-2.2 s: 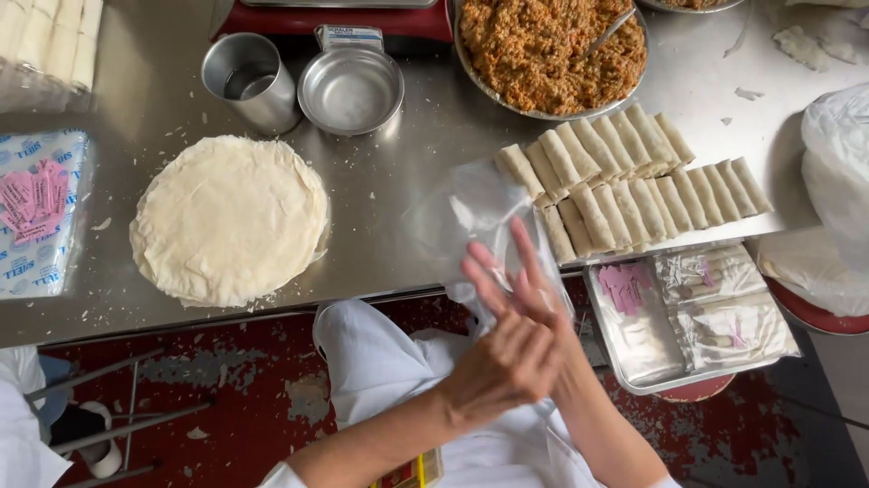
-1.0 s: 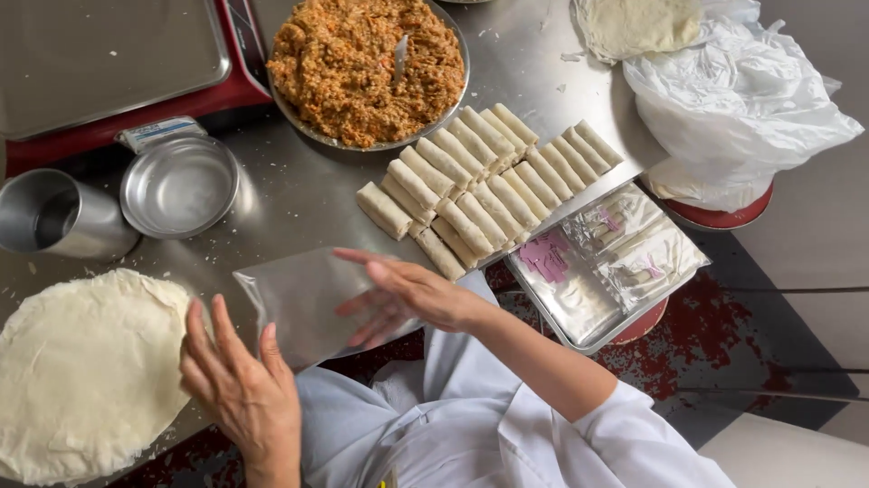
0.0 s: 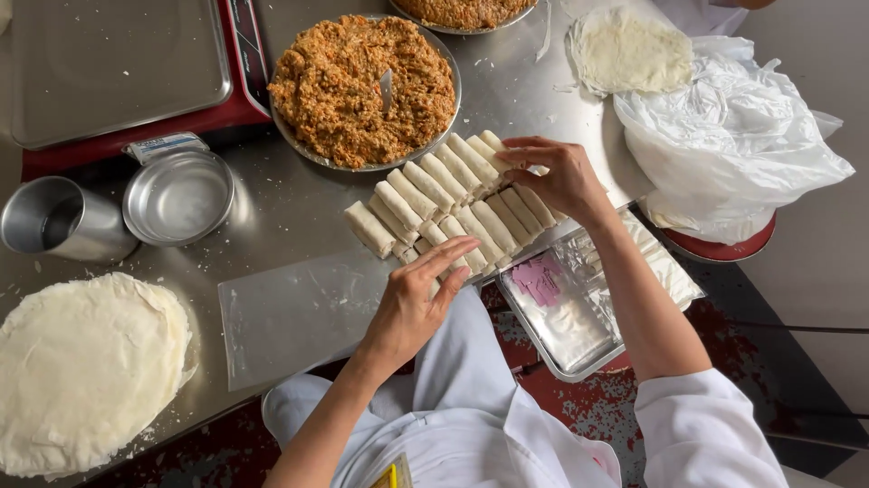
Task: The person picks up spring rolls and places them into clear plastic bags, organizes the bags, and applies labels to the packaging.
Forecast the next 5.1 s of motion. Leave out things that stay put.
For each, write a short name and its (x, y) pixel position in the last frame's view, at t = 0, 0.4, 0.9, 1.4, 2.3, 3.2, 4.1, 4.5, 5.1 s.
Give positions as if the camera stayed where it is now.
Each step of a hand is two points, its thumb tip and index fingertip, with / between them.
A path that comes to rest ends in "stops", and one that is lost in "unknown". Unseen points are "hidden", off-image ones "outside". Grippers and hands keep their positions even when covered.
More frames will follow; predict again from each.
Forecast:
small bunch of spring rolls: (492, 152) (506, 139) (447, 244) (436, 264) (417, 258) (405, 302) (509, 137) (520, 147) (516, 151)
left hand: (471, 272)/(483, 245) (484, 266)/(496, 245) (441, 249)/(432, 211) (424, 282)/(389, 229) (409, 260)/(406, 244) (417, 314)/(416, 275) (378, 334)/(384, 295) (379, 345)/(388, 307) (419, 355)/(430, 317)
right hand: (507, 174)/(496, 155) (532, 143)/(531, 128) (447, 276)/(470, 232) (440, 280)/(447, 249) (423, 257)/(430, 218) (422, 332)/(419, 294) (500, 137)/(514, 139) (512, 136)/(510, 122) (528, 124)/(526, 113)

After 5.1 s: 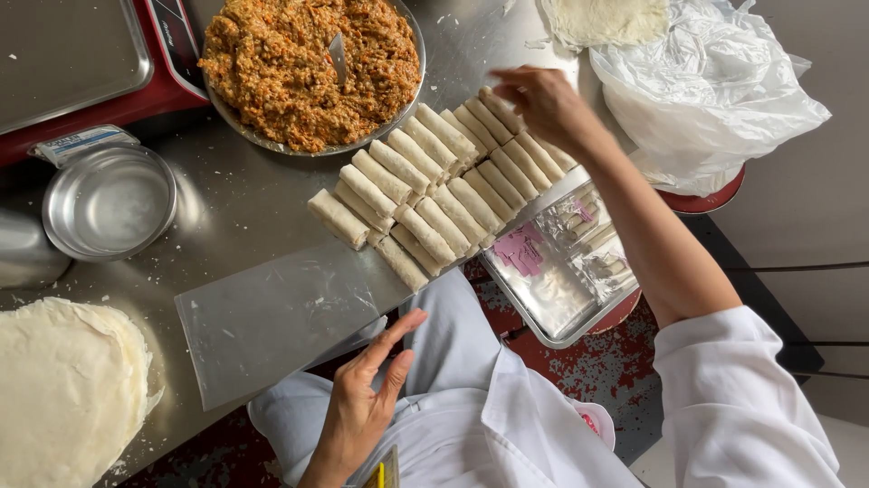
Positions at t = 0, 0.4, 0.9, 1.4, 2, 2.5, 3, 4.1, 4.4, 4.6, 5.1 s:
clear plastic bag: (276, 323) (276, 323) (276, 323) (276, 323) (276, 323) (276, 323) (276, 323) (313, 309) (303, 319) (290, 320) (298, 300)
three spring rolls: (550, 152) (547, 142) (581, 134) (378, 325) (296, 340) (344, 352) (420, 281) (338, 317) (287, 309) (245, 316) (265, 332)
left hand: (407, 354)/(414, 312) (423, 348)/(438, 313) (461, 279)/(468, 239) (398, 316)/(371, 278) (303, 349)/(258, 302) (260, 392)/(222, 328) (326, 309)/(326, 319) (376, 360)/(371, 347) (340, 408)/(353, 392) (353, 404)/(364, 385) (250, 365)/(225, 330)
right hand: (500, 86)/(497, 73) (537, 158)/(557, 126) (564, 141)/(602, 94) (413, 306)/(395, 277) (340, 348)/(327, 270) (378, 357)/(356, 311) (443, 305)/(437, 264) (372, 352)/(358, 316) (297, 350)/(297, 293) (246, 351)/(252, 299) (270, 351)/(224, 303)

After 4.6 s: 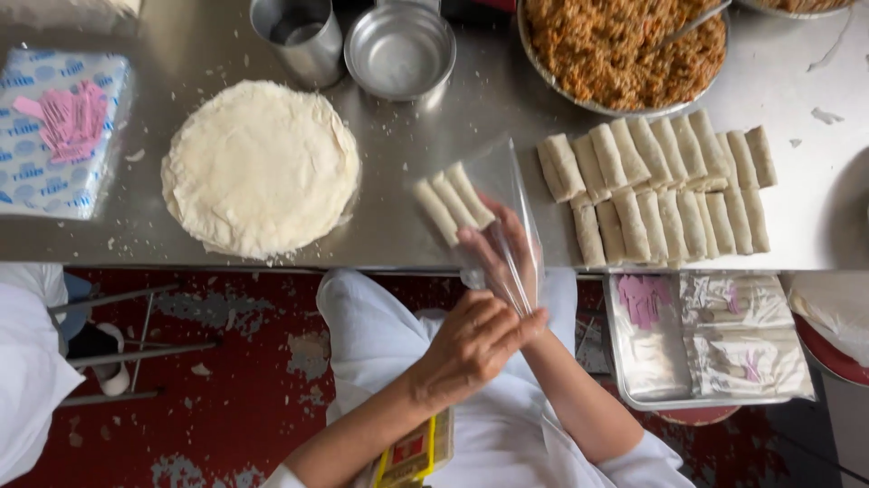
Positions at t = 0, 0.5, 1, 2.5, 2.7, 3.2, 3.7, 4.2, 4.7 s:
clear plastic bag: (486, 228) (492, 218) (505, 236) (494, 218) (494, 218) (494, 218) (494, 218) (494, 218) (509, 228)
three spring rolls: (454, 203) (454, 227) (459, 237) (445, 224) (445, 224) (445, 224) (445, 224) (445, 224) (459, 229)
three spring rolls: (737, 221) (737, 221) (737, 221) (631, 235) (587, 251) (516, 264) (512, 274) (621, 330) (533, 256)
left hand: (522, 325)/(547, 314) (434, 244)/(438, 204) (486, 235)/(488, 192) (653, 248)/(643, 221) (601, 268)/(610, 231) (527, 273)/(523, 218) (505, 263)/(499, 240) (570, 287)/(588, 289) (464, 248)/(501, 209)
right hand: (452, 229)/(474, 193) (472, 241)/(464, 181) (603, 319)/(582, 285) (655, 283)/(679, 265) (614, 265)/(634, 244) (548, 267)/(565, 218) (519, 301)/(534, 250) (630, 358)/(646, 324) (559, 280)/(564, 243)

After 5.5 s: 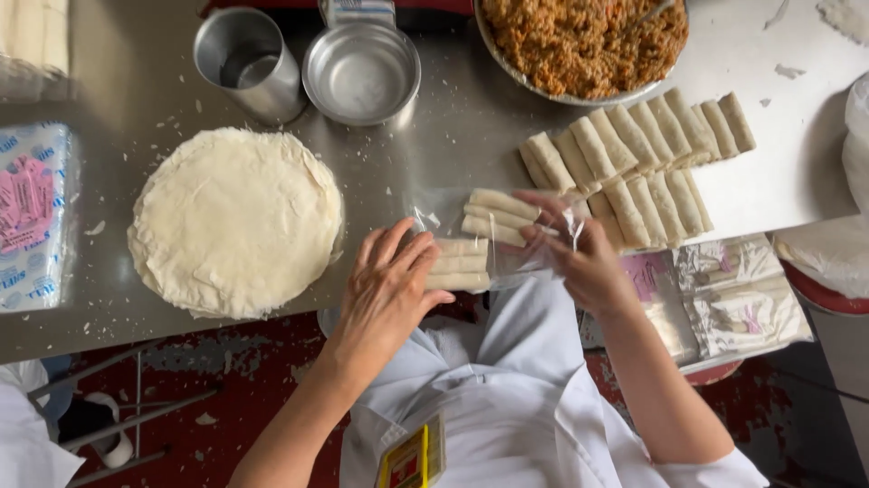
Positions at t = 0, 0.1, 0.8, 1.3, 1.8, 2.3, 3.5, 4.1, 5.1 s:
clear plastic bag: (482, 239) (485, 242) (470, 230) (470, 236) (465, 237) (469, 239) (465, 241) (457, 235) (457, 235)
small bunch of spring rolls: (722, 127) (722, 127) (722, 127) (722, 127) (722, 127) (722, 127) (722, 127) (741, 114) (527, 261)
three spring rolls: (455, 264) (466, 272) (425, 255) (435, 266) (430, 265) (426, 265) (420, 253) (412, 261) (412, 261)
three spring rolls: (500, 218) (499, 222) (445, 209) (441, 215) (427, 216) (426, 217) (422, 203) (415, 206) (415, 206)
left hand: (447, 289)/(435, 254) (482, 244)/(479, 218) (532, 188)/(535, 199) (528, 191)/(536, 192) (531, 193)/(539, 196) (407, 254)/(377, 202) (480, 273)/(478, 211) (612, 295)/(629, 258) (542, 283)/(520, 223)
right hand: (526, 237)/(515, 193) (522, 239)/(511, 186) (491, 224)/(497, 221) (495, 241)/(506, 260) (507, 248)/(503, 245) (495, 256)/(466, 214) (764, 172)/(776, 120) (760, 138)/(773, 106) (541, 282)/(565, 249)

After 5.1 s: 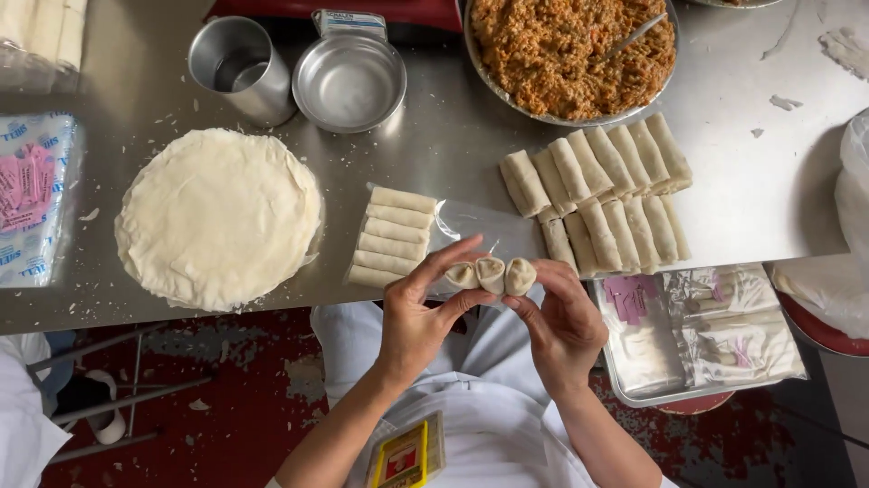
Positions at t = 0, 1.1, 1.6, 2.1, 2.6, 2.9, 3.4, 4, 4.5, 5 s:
small bunch of spring rolls: (490, 275) (463, 262) (471, 275) (474, 270) (463, 247) (474, 263) (472, 251) (609, 280) (511, 298) (450, 266)
left hand: (499, 298)/(480, 237) (460, 270)/(447, 222) (472, 290)/(470, 249) (472, 275)/(474, 246) (467, 251)/(441, 175) (462, 252)/(450, 180) (461, 253)/(467, 222) (479, 259)/(515, 257) (521, 243)/(522, 249) (417, 216)/(423, 193)
right hand: (504, 297)/(528, 266) (488, 263)/(498, 214) (484, 293)/(496, 259) (490, 266)/(498, 226) (473, 245)/(464, 189) (491, 233)/(480, 211) (488, 265)/(486, 225) (625, 320)/(644, 284) (534, 316)/(543, 278) (472, 278)/(467, 239)

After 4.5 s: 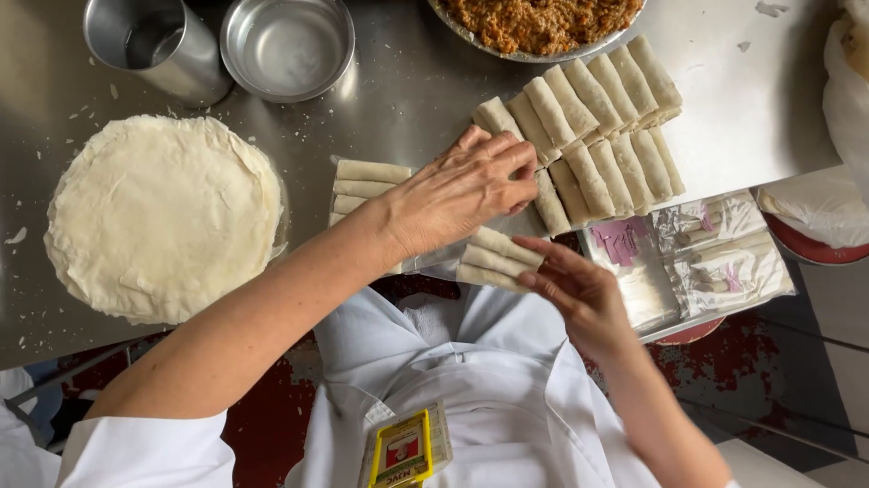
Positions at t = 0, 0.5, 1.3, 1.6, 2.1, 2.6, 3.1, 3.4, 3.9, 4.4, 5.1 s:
clear plastic bag: (424, 224) (411, 225) (360, 218) (356, 222) (361, 215) (369, 213) (370, 212) (366, 214) (361, 214) (362, 221) (408, 217)
small bunch of spring rolls: (500, 260) (431, 235) (383, 244) (381, 247) (394, 239) (394, 239) (404, 224) (406, 225) (411, 237) stops
three spring rolls: (343, 254) (350, 247) (271, 241) (264, 244) (277, 241) (284, 238) (295, 251) (289, 252) (276, 252) (298, 244) (402, 242)
three spring rolls: (367, 186) (380, 191) (308, 187) (305, 190) (308, 190) (311, 186) (311, 197) (309, 198) (305, 195) (312, 197) (364, 189)
left hand: (504, 200)/(505, 207) (386, 185)/(390, 159) (371, 268)/(344, 222) (371, 268)/(346, 221) (407, 263)/(386, 218) (406, 268)/(394, 222) (411, 254)/(387, 212) (389, 263)/(369, 225) (398, 260)/(385, 213) (390, 266)/(360, 209) (454, 282)/(430, 199)
right hand: (526, 276)/(531, 235) (455, 245)/(445, 203) (392, 241)/(374, 212) (383, 244)/(356, 208) (472, 226)/(442, 207) (462, 243)/(447, 226) (447, 233)/(441, 225) (444, 234)/(453, 229) (448, 232)/(437, 224) (378, 223)/(371, 213) (714, 216)/(714, 187)

